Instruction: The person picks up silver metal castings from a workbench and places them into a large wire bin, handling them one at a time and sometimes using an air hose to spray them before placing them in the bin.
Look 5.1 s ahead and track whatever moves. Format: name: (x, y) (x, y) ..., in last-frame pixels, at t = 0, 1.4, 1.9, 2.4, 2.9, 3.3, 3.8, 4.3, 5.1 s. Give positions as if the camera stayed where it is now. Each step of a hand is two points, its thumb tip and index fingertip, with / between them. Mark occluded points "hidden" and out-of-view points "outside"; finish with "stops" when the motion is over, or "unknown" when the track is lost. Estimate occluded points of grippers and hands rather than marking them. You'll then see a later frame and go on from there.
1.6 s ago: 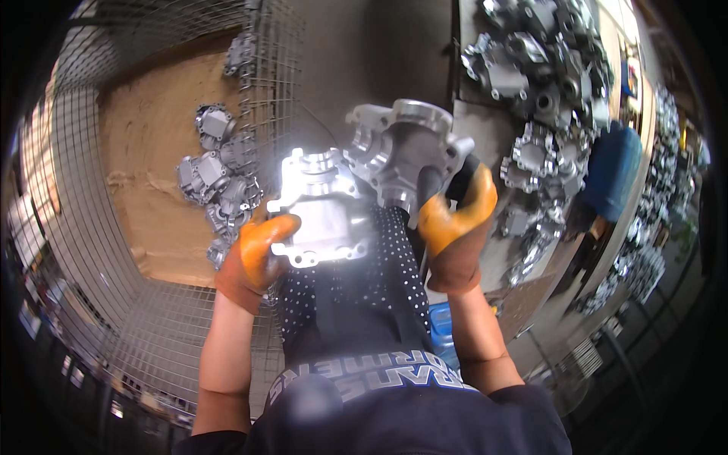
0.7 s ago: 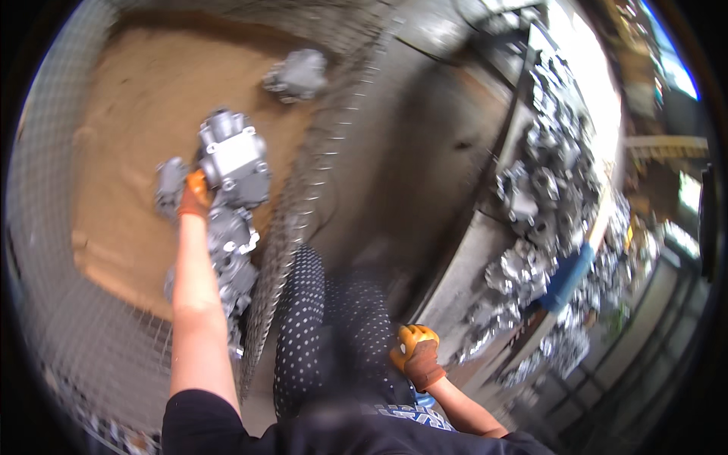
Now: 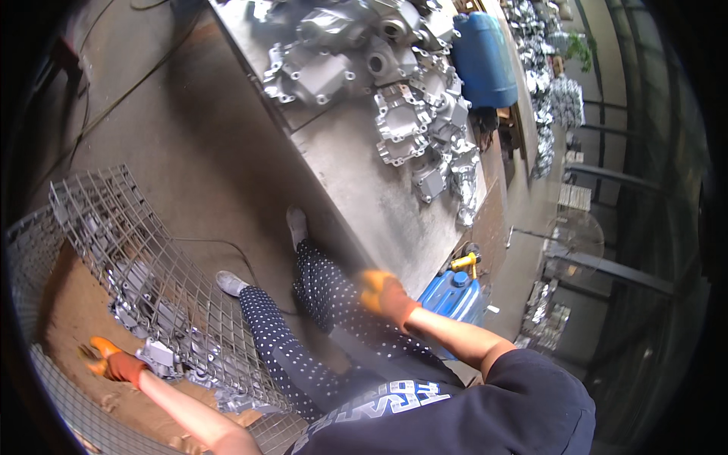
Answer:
silver wired casting pair: (400, 123) (390, 152) (334, 173) (328, 174) (303, 212) (204, 351) (154, 369) (159, 359) (159, 359)
silver wired casting pair: hidden (402, 204) (389, 204) (389, 204) (389, 204) (389, 204) (389, 204) (389, 204) (369, 200)
left hand: (91, 337)/(80, 345) (361, 159)/(356, 161) (319, 197)/(319, 201) (305, 196)/(308, 200) (274, 230)/(281, 227) (172, 350)/(174, 320) (137, 382)/(137, 367) (122, 337)/(118, 333) (350, 175)/(324, 155)
right hand: (365, 290)/(361, 277) (397, 215)/(392, 214) (426, 207)/(430, 201) (346, 133)/(346, 130) (312, 158)/(302, 124) (273, 372)/(257, 381) (296, 360)/(281, 356) (373, 263)/(373, 252) (393, 232)/(391, 237)

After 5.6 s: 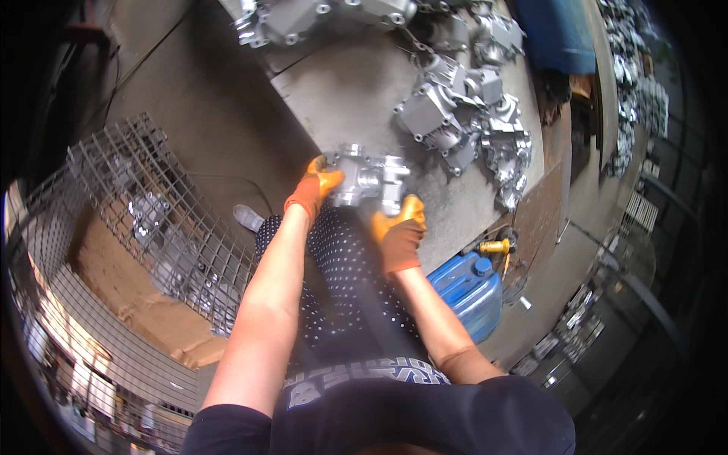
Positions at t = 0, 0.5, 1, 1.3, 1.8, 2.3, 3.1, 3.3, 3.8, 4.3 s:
silver wired casting pair: (366, 180) (206, 244) (138, 284) (158, 249) hidden hidden hidden hidden hidden hidden
silver wired casting pair: (424, 114) (424, 114) (424, 114) (424, 114) (424, 114) (423, 113) (449, 140) (454, 135) (397, 146) (122, 259)
left hand: (344, 172)/(334, 157) (189, 239)/(196, 212) (136, 301)/(143, 284) (156, 263)/(153, 251) (150, 257)/(140, 259) (206, 172)/(197, 152) (413, 119)/(399, 119) (430, 120)/(417, 121) (373, 130)/(375, 121) (105, 299)/(109, 268)
right hand: (383, 206)/(403, 203) (240, 246)/(248, 213) (137, 268)/(140, 245) (187, 259)/(184, 255) (216, 223)/(214, 208) (438, 139)/(458, 116) (469, 169)/(470, 148) (467, 159)/(473, 141) (404, 175)/(430, 152) (111, 245)/(105, 220)

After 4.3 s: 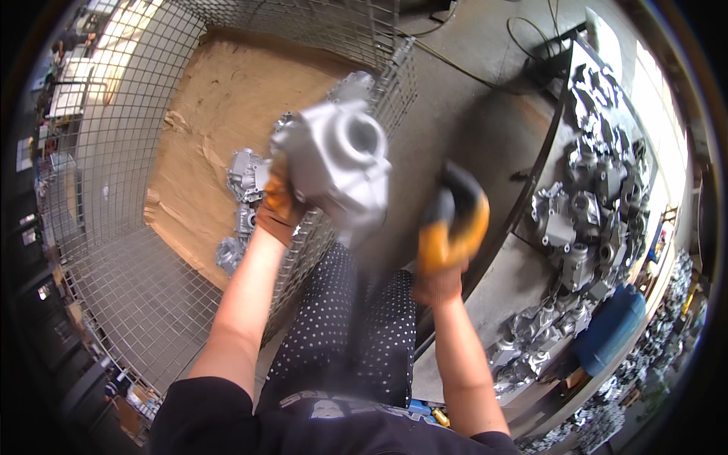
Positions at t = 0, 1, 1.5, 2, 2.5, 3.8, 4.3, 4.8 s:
silver wired casting pair: (339, 159) (303, 94) stops
silver wired casting pair: (536, 317) (536, 317) (536, 317) (530, 316) (490, 323) (490, 341) (391, 292) (281, 181)
left hand: (283, 145)/(308, 133) (293, 107)/(290, 97) (314, 166)/(306, 146) (465, 290)/(472, 277) (460, 314)/(457, 304) (440, 345)/(470, 333) (325, 284)/(333, 258) (256, 214)/(244, 179)
right hand: (441, 201)/(453, 181) (363, 106)/(379, 112) (422, 206)/(436, 201) (500, 321)/(504, 317) (480, 339)/(483, 336) (500, 357)/(519, 326) (441, 314)/(440, 286) (315, 200)/(321, 166)

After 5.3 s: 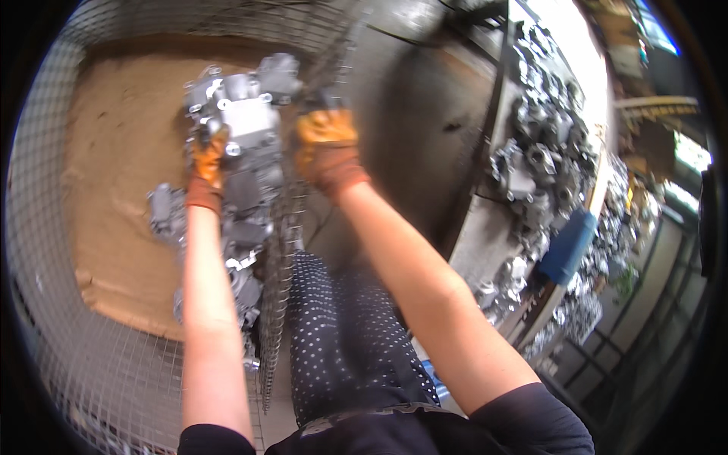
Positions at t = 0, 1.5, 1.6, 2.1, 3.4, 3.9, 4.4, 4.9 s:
silver wired casting pair: hidden (483, 296) (482, 297) (473, 305) (513, 283) (273, 266) (196, 128) (246, 54)
left hand: (220, 138)/(219, 120) (463, 275)/(470, 259) (467, 275)/(474, 259) (482, 279)/(507, 279) (493, 260)/(488, 259) (205, 243)/(224, 208) (174, 142)/(187, 122) (233, 54)/(228, 64)
right hand: (308, 148)/(305, 134) (466, 292)/(473, 302) (465, 293)/(471, 303) (449, 312)/(461, 317) (504, 305)/(509, 277) (313, 297)/(313, 231) (302, 134)/(306, 123) (312, 144)/(311, 125)

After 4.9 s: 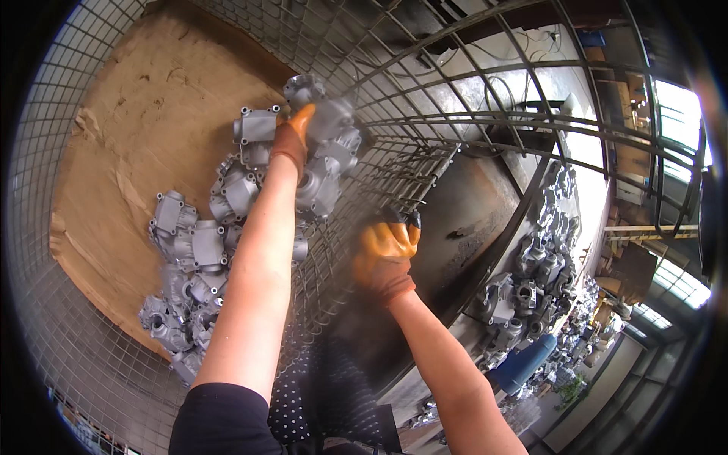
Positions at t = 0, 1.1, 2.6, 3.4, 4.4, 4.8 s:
silver wired casting pair: hidden (438, 403) (409, 392) (389, 377) (311, 139) (281, 150)
left hand: (306, 104)/(294, 107) (419, 361)/(431, 345) (410, 376)/(399, 371) (360, 372)/(363, 349) (298, 345)/(286, 326) (279, 329)/(266, 312)
right hand: (358, 248)/(364, 230) (423, 407)/(426, 407) (409, 405)/(409, 404) (398, 390)/(406, 374) (284, 168)/(305, 163) (377, 342)/(382, 332)

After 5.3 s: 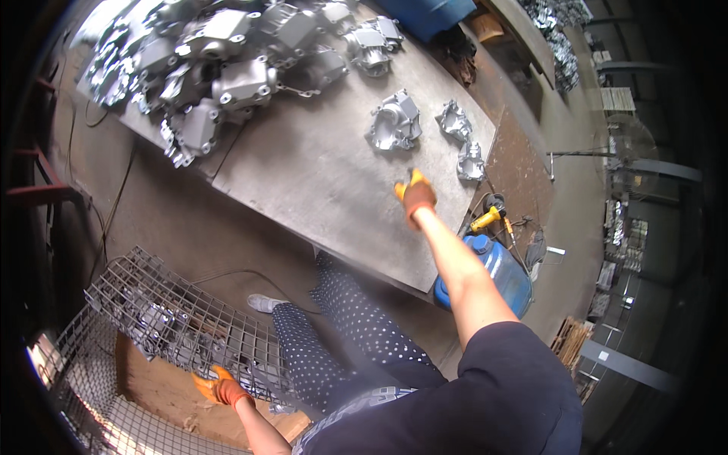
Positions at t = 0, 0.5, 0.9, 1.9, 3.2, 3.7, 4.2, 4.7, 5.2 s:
silver wired casting pair: (395, 123) (388, 130) (384, 145) (179, 382) (181, 379) hidden hidden hidden hidden
silver wired casting pair: (463, 141) (463, 141) (463, 141) (463, 141) (463, 141) (463, 141) (463, 140) (417, 183) (352, 234)
left hand: (213, 365)/(192, 368) (336, 136)/(331, 137) (373, 133)/(359, 135) (191, 401)/(180, 381) (197, 388)/(199, 391) (195, 352)/(178, 355) (255, 313)/(238, 297) (329, 259)/(315, 247) (313, 246)/(292, 248)
right hand: (398, 184)/(411, 172) (402, 118)/(406, 112) (408, 139)/(400, 141) (148, 378)/(142, 365) (161, 343)/(159, 336) (330, 239)/(330, 230) (451, 179)/(465, 169) (366, 219)/(369, 208) (422, 235)/(423, 230)

